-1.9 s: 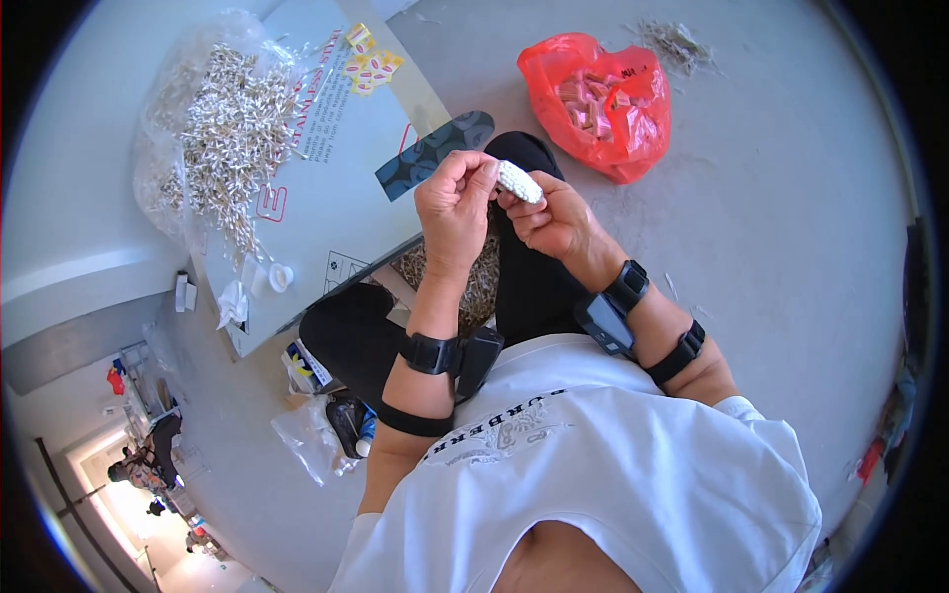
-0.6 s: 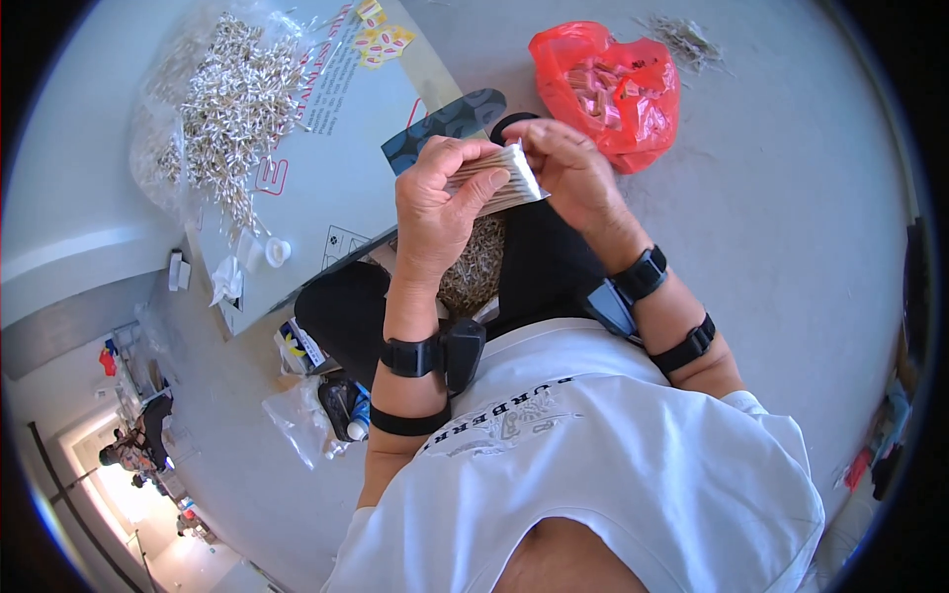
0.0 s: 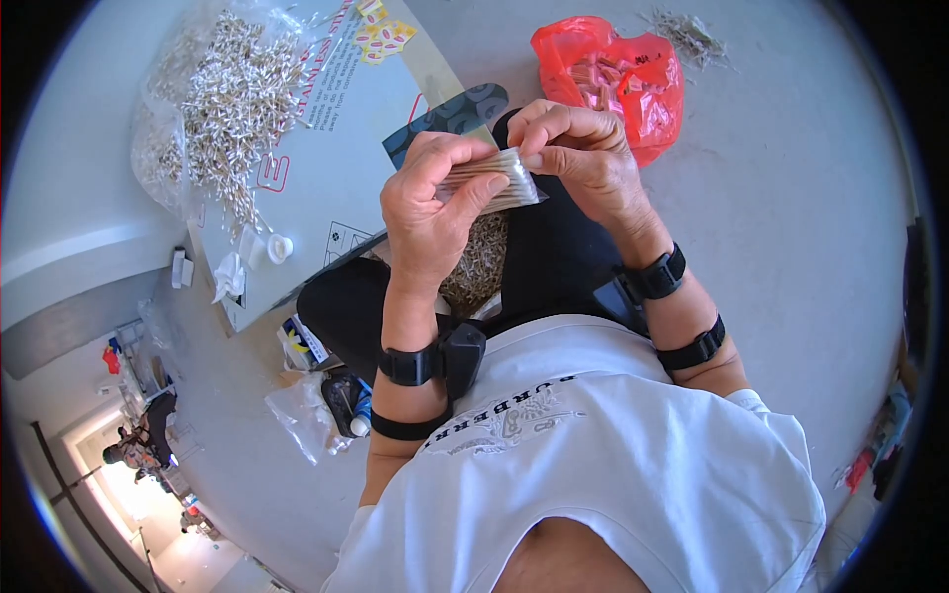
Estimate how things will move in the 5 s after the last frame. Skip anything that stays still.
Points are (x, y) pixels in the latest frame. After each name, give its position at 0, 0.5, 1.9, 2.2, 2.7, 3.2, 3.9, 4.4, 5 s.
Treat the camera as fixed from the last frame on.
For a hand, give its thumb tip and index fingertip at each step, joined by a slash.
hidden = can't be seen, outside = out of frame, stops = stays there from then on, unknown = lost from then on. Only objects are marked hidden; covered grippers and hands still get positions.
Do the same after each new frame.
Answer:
clear packet of cotton swabs: (494, 181) (495, 208) (482, 185) (529, 145) hidden hidden hidden hidden hidden
left hand: (507, 177)/(488, 152) (498, 205)/(486, 169) (469, 163)/(474, 158) (461, 163)/(459, 158) (500, 190)/(499, 186) (403, 216)/(403, 215) (294, 234)/(297, 234) (265, 243)/(267, 240) (268, 238)/(266, 239)
right hand: (525, 158)/(526, 152) (516, 190)/(523, 176) (488, 183)/(494, 172) (550, 143)/(546, 146) (539, 157)/(535, 163) (503, 194)/(502, 195) (473, 214)/(475, 214) (491, 212)/(493, 212) (489, 212)/(490, 211)

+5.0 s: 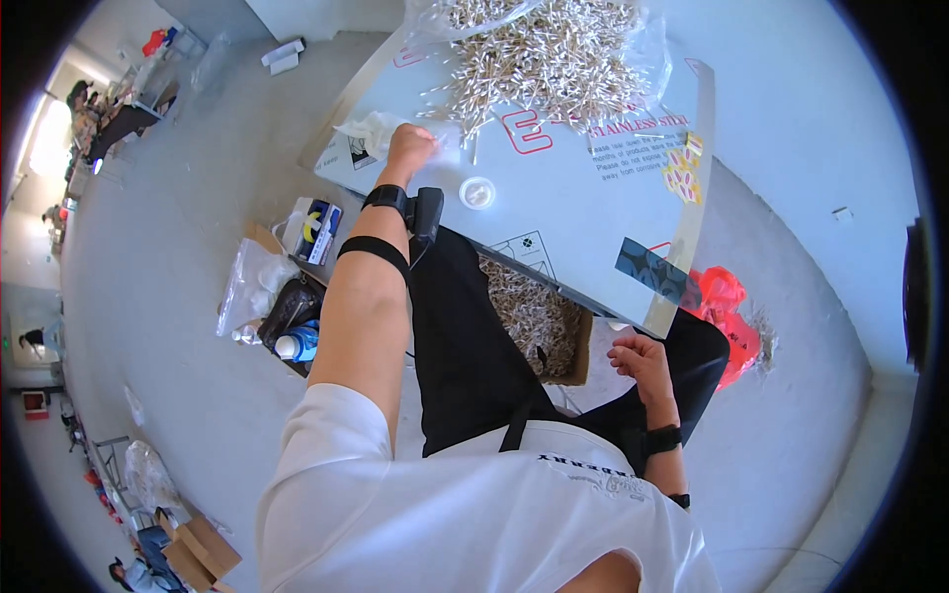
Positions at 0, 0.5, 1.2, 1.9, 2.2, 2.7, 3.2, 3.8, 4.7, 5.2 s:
small empty clear plastic bag: (442, 144) (521, 197) (648, 306) (655, 315) (664, 308) (658, 322) (665, 324) (697, 294) (682, 296) (677, 294)
left hand: (435, 150)/(432, 147) (580, 245)/(579, 248) (644, 319)/(642, 318) (651, 308)/(646, 309) (657, 311)/(651, 314) (654, 311)/(655, 314) (662, 311)/(671, 311) (694, 276)/(699, 277) (675, 270)/(670, 268) (658, 261)/(656, 263)
right hand: (616, 348)/(614, 346) (621, 315)/(617, 313) (649, 317)/(640, 321) (661, 323)/(660, 323) (657, 325)/(657, 323) (662, 329)/(660, 332) (667, 335)/(668, 336) (696, 304)/(683, 300) (655, 294)/(653, 304) (650, 291)/(651, 319)

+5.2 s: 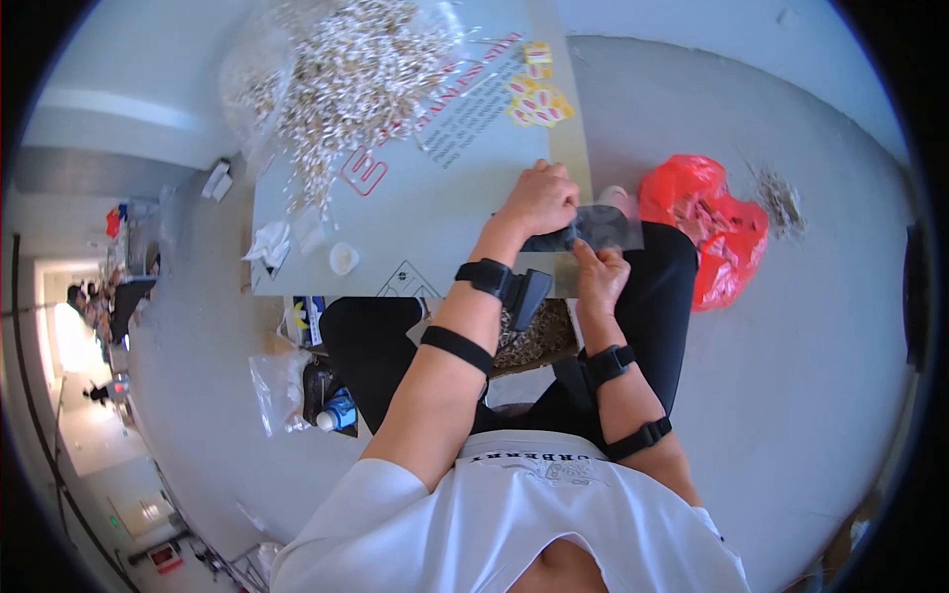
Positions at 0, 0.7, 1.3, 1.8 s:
left hand: (565, 204)/(567, 207) (558, 222)/(563, 222) (586, 230)/(586, 224) (555, 215)/(555, 219)
right hand: (575, 240)/(589, 271) (595, 236)/(599, 246) stops

